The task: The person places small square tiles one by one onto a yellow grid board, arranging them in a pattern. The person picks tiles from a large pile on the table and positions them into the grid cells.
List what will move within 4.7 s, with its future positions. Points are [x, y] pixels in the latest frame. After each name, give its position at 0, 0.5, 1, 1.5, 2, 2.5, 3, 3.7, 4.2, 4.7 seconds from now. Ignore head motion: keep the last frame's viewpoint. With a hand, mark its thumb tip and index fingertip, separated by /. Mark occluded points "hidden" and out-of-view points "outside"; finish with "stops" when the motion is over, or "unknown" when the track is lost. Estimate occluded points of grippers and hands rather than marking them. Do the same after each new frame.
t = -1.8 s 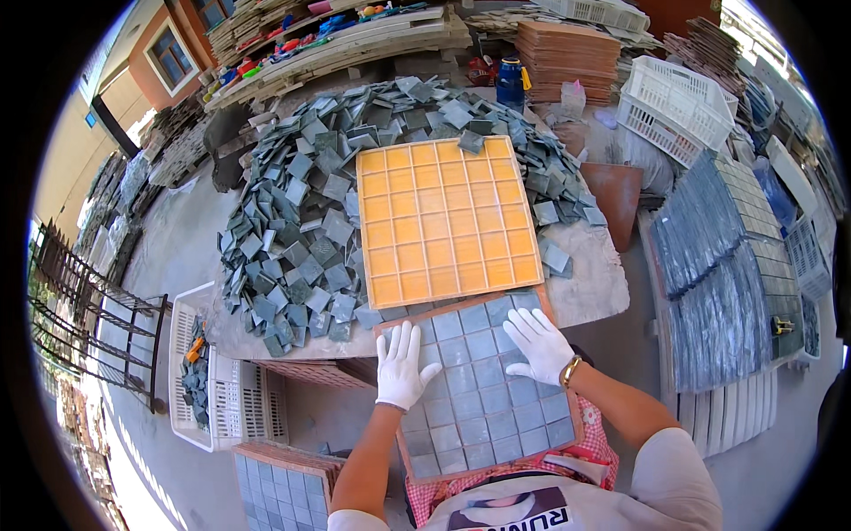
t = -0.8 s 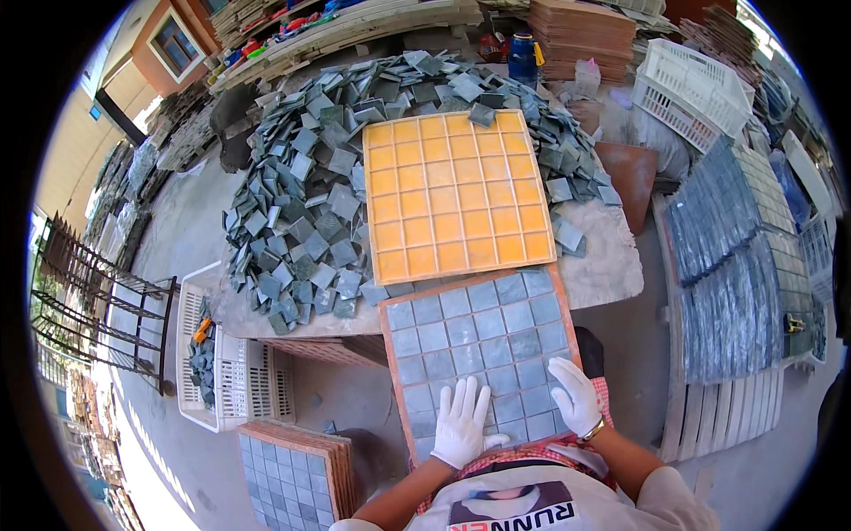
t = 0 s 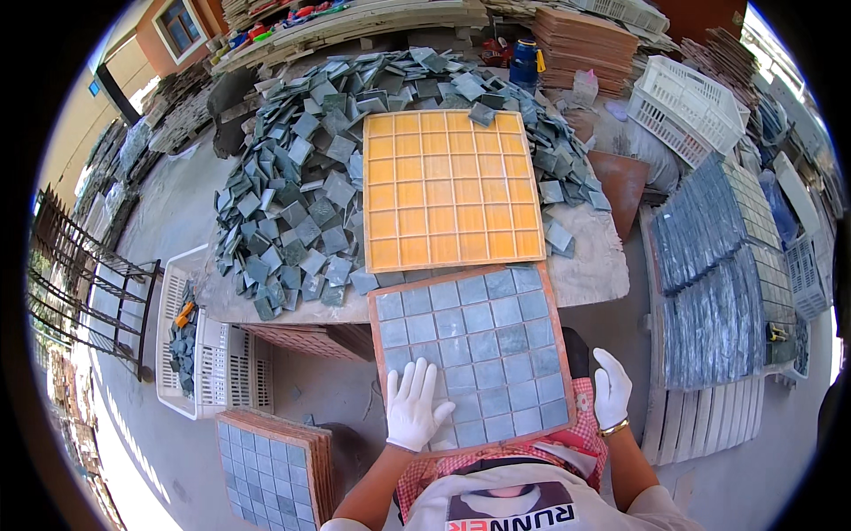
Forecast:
brown tray filled with blue-gray tiles: [472, 356] [465, 360] [470, 358] [473, 352] [467, 382] [363, 422] [281, 484] [280, 476] [269, 486] [275, 488]
left hand: [452, 406]/[428, 368] [439, 400]/[408, 366] [462, 441]/[443, 400] [391, 385]/[404, 382] [376, 423]/[398, 419] [325, 505]/[337, 490] outside outside [343, 505]/[311, 498] outside
right hand: [597, 371]/[597, 356] [528, 388]/[559, 343] [556, 391]/[574, 360] [564, 389]/[573, 369] [564, 415]/[570, 398] [469, 406]/[457, 380] [479, 391]/[482, 376] [498, 398]/[498, 387] [496, 406]/[497, 394] [495, 407]/[498, 397]

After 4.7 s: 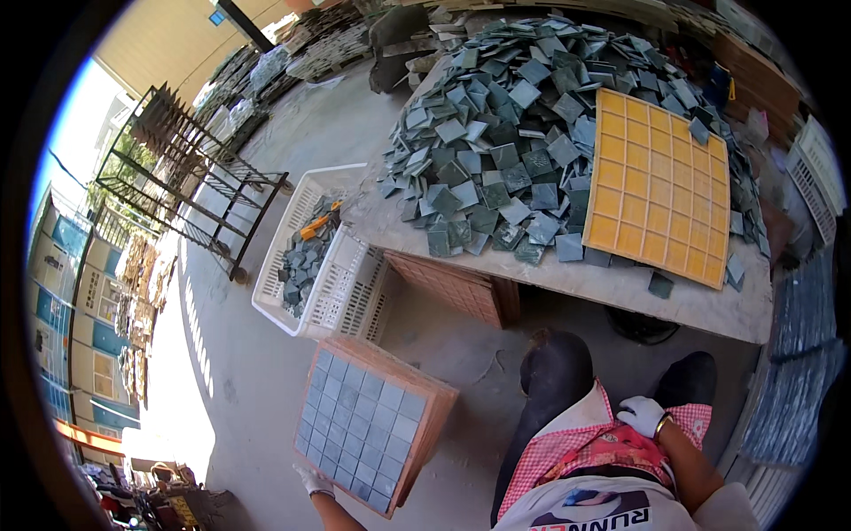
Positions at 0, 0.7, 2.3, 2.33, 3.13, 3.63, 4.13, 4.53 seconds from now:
brown tray filled with blue-gray tiles: [362, 427] [372, 400] stops
yellow grid board: [661, 186] [661, 186] [661, 186] [661, 186] [697, 289] [630, 356] [639, 352] [638, 350]
left hand: [292, 456]/[300, 457] [295, 433]/[304, 442] [292, 267]/[310, 254] [305, 268]/[324, 255] [528, 349]/[574, 347] [549, 387]/[555, 370] [571, 285]/[544, 245] [592, 215]/[556, 188]
right hand: [619, 415]/[621, 406] [614, 384]/[616, 370] [664, 313]/[654, 301] [670, 301]/[659, 291] [719, 359]/[711, 351] [635, 434]/[620, 442] [699, 299]/[704, 271] [661, 193]/[675, 163]

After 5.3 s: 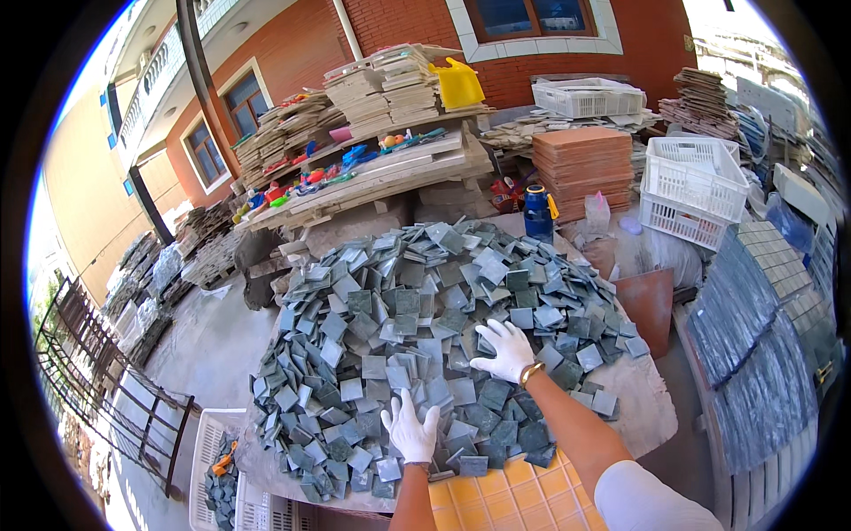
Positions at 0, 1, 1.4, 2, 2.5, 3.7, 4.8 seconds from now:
yellow grid board: [512, 508] [512, 508] [512, 508] [512, 508] [522, 525] [507, 518] [507, 518]
bunch of blue-gray square tiles: [463, 398] [512, 493] [520, 523] [523, 526] [518, 529] [518, 529] [508, 513]
left hand: [435, 412]/[407, 394] [499, 478]/[481, 448] [480, 518]/[455, 492] [484, 497]/[481, 471] outside [737, 520]/[739, 503] outside/[447, 519]
right hand: [473, 367]/[480, 332] [516, 480]/[508, 454] [522, 499]/[520, 465] [491, 481]/[488, 460] outside/[616, 512] [592, 506]/[599, 481] [494, 465]/[489, 443]

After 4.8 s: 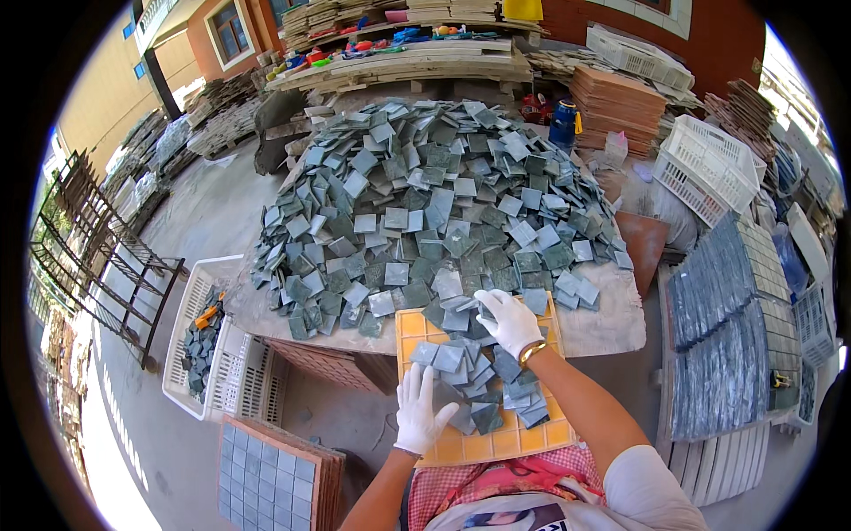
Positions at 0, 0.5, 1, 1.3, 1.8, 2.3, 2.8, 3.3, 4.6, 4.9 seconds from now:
left hand: [453, 405]/[424, 369] [437, 379]/[420, 348] [437, 432]/[427, 413] [454, 408]/[430, 383] [439, 440]/[422, 410] [328, 376]/[294, 335] [468, 417]/[438, 375] [461, 366]/[443, 335] [479, 418]/[472, 388] [476, 414]/[500, 417]
right hand: [479, 321]/[479, 296] [528, 382]/[526, 349] [507, 376]/[500, 360] [509, 382]/[508, 359] [518, 401]/[516, 382] [449, 392]/[431, 361] [490, 375]/[476, 354] [503, 368]/[494, 344] [514, 389]/[495, 380] [505, 406]/[503, 406]

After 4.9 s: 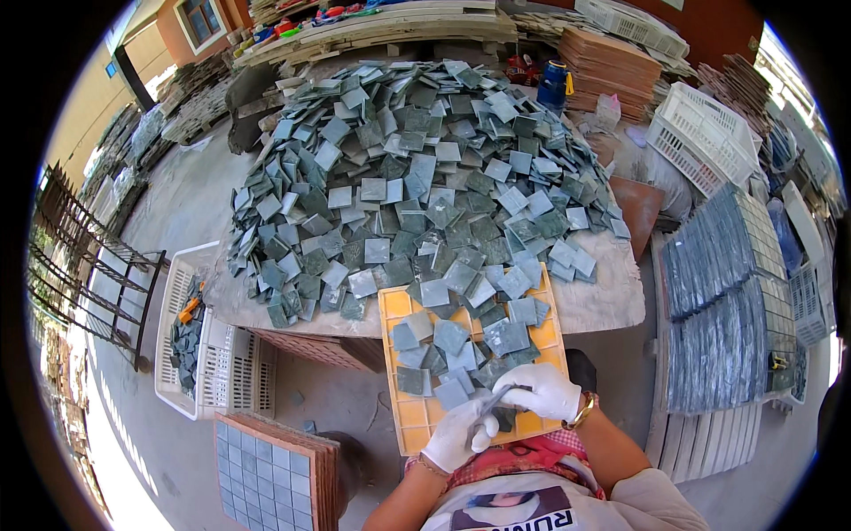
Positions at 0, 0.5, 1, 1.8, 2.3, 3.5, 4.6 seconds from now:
dark gray square tile: [495, 400] [494, 411] [469, 429] [430, 434] [430, 433] stops
dark green square tile: hidden hidden hidden hidden hidden [533, 360] [567, 407]
left hand: [473, 399]/[497, 401] [472, 406]/[492, 412] [476, 448]/[460, 414] [439, 448]/[423, 421] [438, 445]/[422, 419] [437, 444]/[422, 416] [423, 438]/[413, 417]
right hand: [504, 391]/[501, 390] [508, 375]/[506, 401] [468, 408]/[473, 404] [479, 393]/[461, 364] [467, 362]/[457, 345] [545, 352]/[512, 360] [566, 423]/[567, 394]

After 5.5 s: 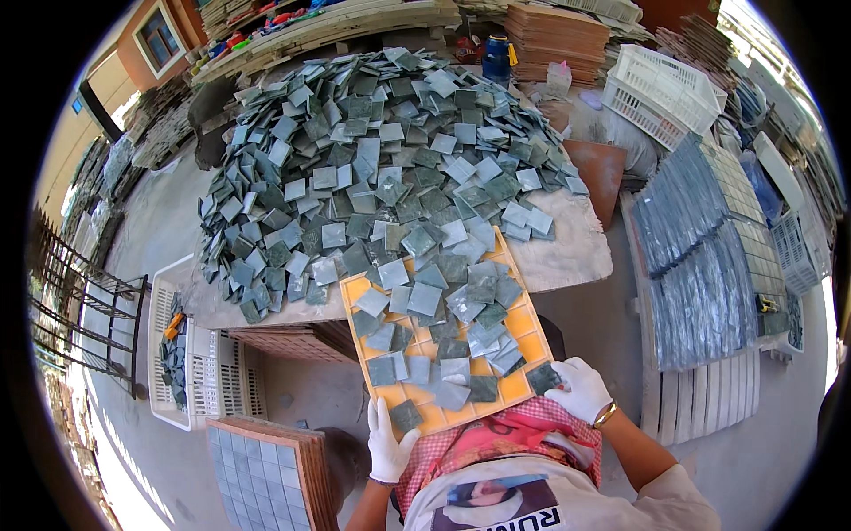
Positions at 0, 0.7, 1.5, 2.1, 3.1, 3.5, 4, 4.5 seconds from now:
dark gray square tile: [406, 416] [406, 416] [405, 432] hidden [398, 433] [398, 433] [398, 433] hidden
dark green square tile: [483, 389] [483, 389] [483, 389] [488, 402] [451, 442] [452, 440] [453, 439] [427, 427]
gray-green square tile: hidden hidden hidden hidden [490, 379] [486, 379] [487, 415] [462, 419]
left hand: [415, 432]/[379, 398] [406, 436]/[379, 405] [408, 445]/[399, 422] [428, 442]/[416, 414] [452, 463]/[436, 432] [455, 459]/[440, 428] [457, 455]/[440, 426] [431, 444]/[417, 415]
right hand: [548, 394]/[552, 365] [542, 400]/[547, 366] [516, 416]/[516, 387] [498, 419]/[494, 389] [492, 435]/[484, 414] [495, 404]/[489, 373] [497, 430]/[483, 401] [473, 434]/[463, 412]

